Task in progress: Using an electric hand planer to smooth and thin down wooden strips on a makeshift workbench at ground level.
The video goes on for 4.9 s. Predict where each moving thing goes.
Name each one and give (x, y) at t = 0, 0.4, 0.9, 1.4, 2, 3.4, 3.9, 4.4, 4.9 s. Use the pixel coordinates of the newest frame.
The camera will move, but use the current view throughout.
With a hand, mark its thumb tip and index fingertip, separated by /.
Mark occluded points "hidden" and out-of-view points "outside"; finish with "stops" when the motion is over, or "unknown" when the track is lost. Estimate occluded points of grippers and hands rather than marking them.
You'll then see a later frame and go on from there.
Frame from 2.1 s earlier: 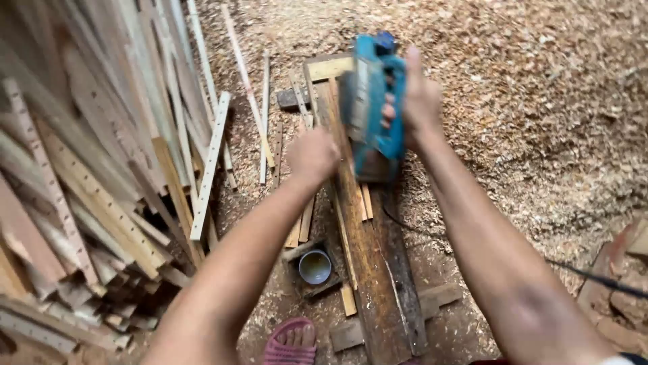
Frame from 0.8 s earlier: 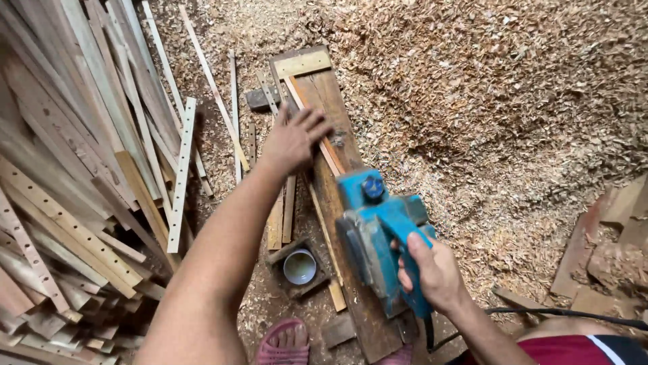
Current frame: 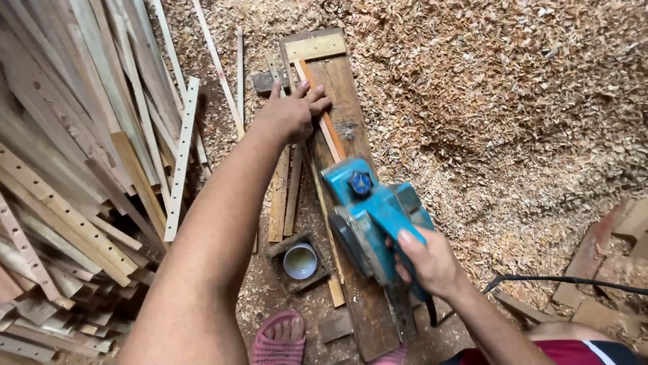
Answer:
blue electric hand planer: (377, 228) (348, 167) (371, 153) (389, 243) (363, 220) (424, 211) (373, 239) (331, 142) (349, 100)
pair of reddish wooden strips: (326, 124) (300, 68) (321, 135) (334, 124) (329, 120) (319, 139) (324, 130) (307, 66) (307, 66)
left hand: (305, 126)/(329, 99) (294, 107)/(324, 69) (290, 95)/(264, 56) (353, 129)/(334, 87) (335, 100)/(334, 89) (317, 131)/(311, 138) (331, 116)/(311, 123) (261, 66)/(261, 91) (294, 116)/(296, 128)
right hand: (399, 229)/(398, 261) (364, 146)/(363, 191) (410, 99)/(388, 141) (417, 255)/(399, 267) (375, 218)/(368, 255) (477, 170)/(440, 190) (395, 239)/(389, 271) (345, 116)/(341, 158) (382, 33)/(362, 82)

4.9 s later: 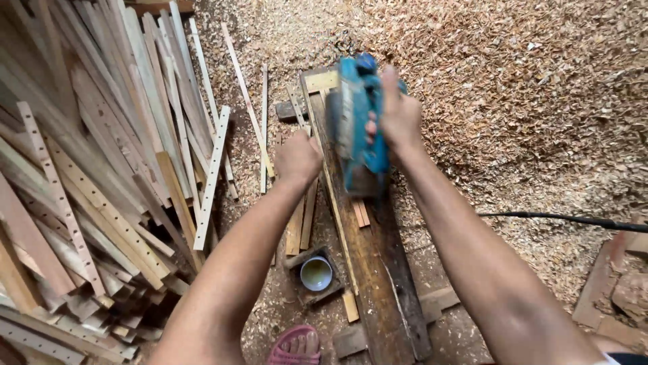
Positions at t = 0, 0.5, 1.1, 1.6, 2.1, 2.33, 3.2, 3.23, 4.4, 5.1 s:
blue electric hand planer: (361, 124) (428, 214) (438, 213) (438, 213) (438, 213) (438, 213) (438, 213) (438, 213) (420, 236) (369, 217)
pair of reddish wooden strips: (359, 211) (371, 179) (312, 172) (147, 196) (157, 190) stops
wide pale wooden strip: (295, 223) (295, 223) (295, 223) (295, 223) (295, 223) (299, 192) (340, 181) (343, 185) (344, 159) (337, 137)
left hand: (312, 141)/(314, 151) (379, 187)/(367, 188) (323, 178)/(316, 177) (142, 203)/(123, 186) (244, 185)/(241, 177) (259, 188)/(256, 183) (351, 183)/(339, 179) (356, 185)/(342, 181) (346, 153)/(341, 122) (324, 144)/(338, 121)
right hand: (388, 68)/(373, 109) (498, 192)/(456, 198) (322, 222)/(324, 199) (174, 272)/(173, 240) (285, 228)/(299, 227) (283, 230)/(304, 223) (418, 210)/(412, 210) (429, 208)/(423, 210) (446, 220)/(424, 244) (381, 206)/(371, 236)

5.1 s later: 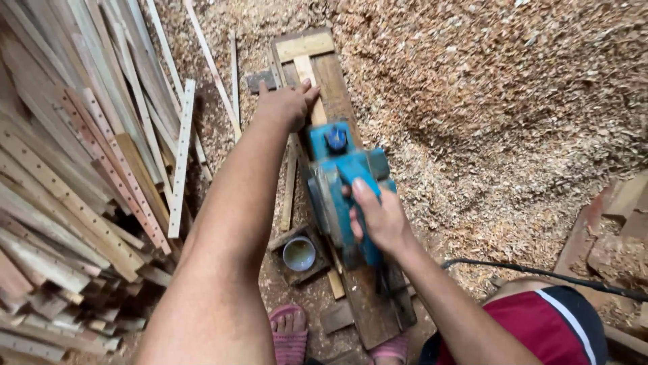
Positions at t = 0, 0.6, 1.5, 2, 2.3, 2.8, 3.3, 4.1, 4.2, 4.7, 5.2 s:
blue electric hand planer: (347, 191) (326, 138) (382, 164) (392, 221) (380, 232) (360, 185) (332, 105) (404, 179) (408, 198) (379, 225) (314, 90)
wide pale wooden strip: (314, 106) (303, 64) (321, 137) (333, 138) (330, 125) (323, 99) (348, 188) (330, 131) (331, 134) (322, 117) (346, 181)
left hand: (300, 114)/(315, 89) (258, 99)/(258, 54) (331, 131)/(301, 122) (340, 150)/(333, 118) (327, 115)/(330, 97) (308, 115)/(318, 82) (279, 123)/(274, 79) (331, 124)/(316, 124) (326, 115)/(327, 120) (341, 96)/(287, 70) (225, 87)/(230, 88)
right hand: (356, 178)/(348, 211) (334, 107)/(329, 139) (411, 107)/(389, 139) (418, 199)/(397, 225) (397, 235)/(391, 263) (373, 169)/(367, 201) (343, 61)/(336, 97) (433, 129)/(407, 154) (437, 165)/(411, 186) (410, 228)/(396, 247) (326, 30)/(321, 86)

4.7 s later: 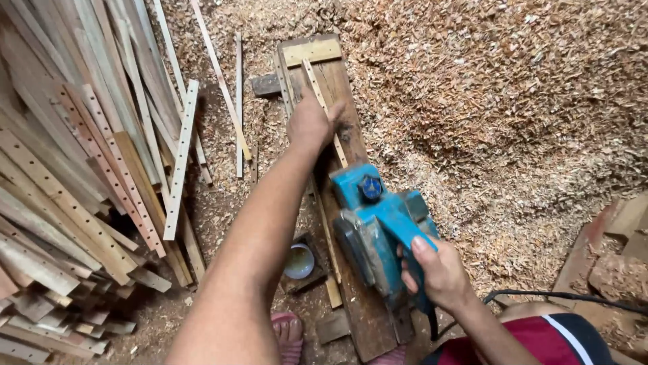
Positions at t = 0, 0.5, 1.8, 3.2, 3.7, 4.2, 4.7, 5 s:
blue electric hand planer: (383, 235) (323, 96) (424, 217) (386, 248) (349, 166) (326, 82) (415, 193) (411, 195)
wide pale wooden strip: (330, 124) (352, 189) (328, 138) (331, 128) (315, 84) (315, 84) (348, 153) (343, 152)
left hand: (348, 104)/(295, 75) (232, 90)/(236, 91) (336, 142)/(313, 129) (330, 90)/(315, 83) (247, 53)/(257, 71) (278, 109)/(282, 119) (348, 165)/(343, 163) (344, 169)/(348, 164)
right hand: (416, 240)/(399, 258) (339, 37)/(330, 93) (485, 168)/(441, 191) (408, 273)/(397, 283) (366, 147)/(360, 189) (348, 15)/(337, 63) (492, 165)/(449, 172) (474, 171)/(466, 181)

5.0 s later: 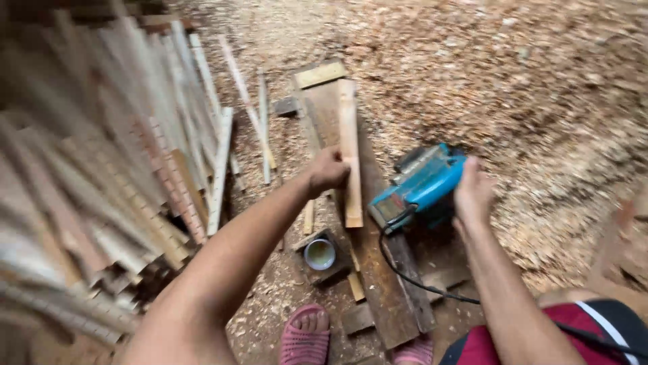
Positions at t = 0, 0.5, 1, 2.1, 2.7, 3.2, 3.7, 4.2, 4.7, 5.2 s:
wide pale wooden strip: (350, 154) (225, 155) (150, 166) (142, 159) stops
white strip with drilled holes: (220, 170) (220, 170) (220, 170) (217, 152) (168, 158) stops
grey strip with drilled holes: (288, 150) (288, 150) (288, 150) (288, 150) (288, 150) (269, 152) (278, 176) (266, 193) (237, 151) (230, 153)
brown strip with drilled holes: (277, 194) (277, 194) (277, 194) (277, 194) (277, 194) (279, 195) (282, 197) (277, 181) (244, 145) (238, 148)
narrow pale wooden strip: (310, 215) (310, 215) (310, 215) (310, 215) (310, 215) (310, 215) (310, 215) (310, 215) (310, 215) (279, 178)
left hand: (351, 167)/(356, 164) (250, 187)/(232, 176) (171, 189)/(166, 173) (232, 185)/(228, 188) (274, 180)/(264, 173) (276, 202)/(273, 204) (288, 212)/(290, 210) (295, 199)/(289, 195) (268, 169)/(260, 165) (254, 175)/(252, 171)
right hand: (469, 158)/(467, 171) (250, 204)/(241, 190) (194, 234)/(193, 235) (275, 213)/(283, 203) (302, 206)/(313, 203) (293, 200)/(300, 198) (311, 227)/(312, 226) (299, 232)/(302, 229) (289, 205)/(293, 210) (295, 207)/(290, 204)

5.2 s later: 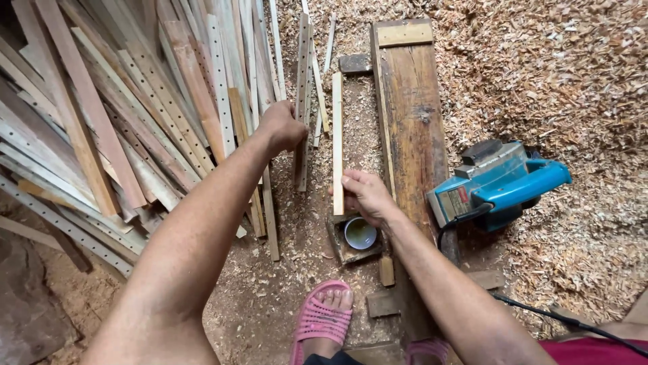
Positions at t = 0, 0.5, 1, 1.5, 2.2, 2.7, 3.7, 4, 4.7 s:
blue electric hand planer: (496, 187) (496, 187) (496, 187) (496, 187) (494, 188) (491, 187) (438, 210) (431, 171) (424, 59)
grey strip with drilled holes: (306, 103) (310, 106) (327, 114) (405, 148) (429, 130) (420, 123) (411, 110) (408, 78) (418, 169)
brown strip with drilled holes: (300, 101) (302, 106) (319, 112) (400, 124) (424, 99) (412, 115) (402, 108) (400, 71) (409, 168)
narrow pale wooden strip: (338, 144) (347, 147) (343, 110) stops
left hand: (305, 135)/(302, 130) (306, 136)/(307, 131) (325, 138)/(324, 130) (409, 141)/(393, 141) (432, 133)/(407, 100) (430, 123)/(418, 83) (394, 101)/(418, 86) (381, 100)/(406, 74) (368, 105)/(373, 109)
right hand: (344, 179)/(337, 174) (354, 171)/(344, 169) (340, 166)/(344, 158) (391, 198)/(392, 186) (558, 177)/(528, 187) (577, 161)/(522, 173) (457, 210)/(440, 231) (456, 152)/(438, 181) (456, 1)/(438, 38)

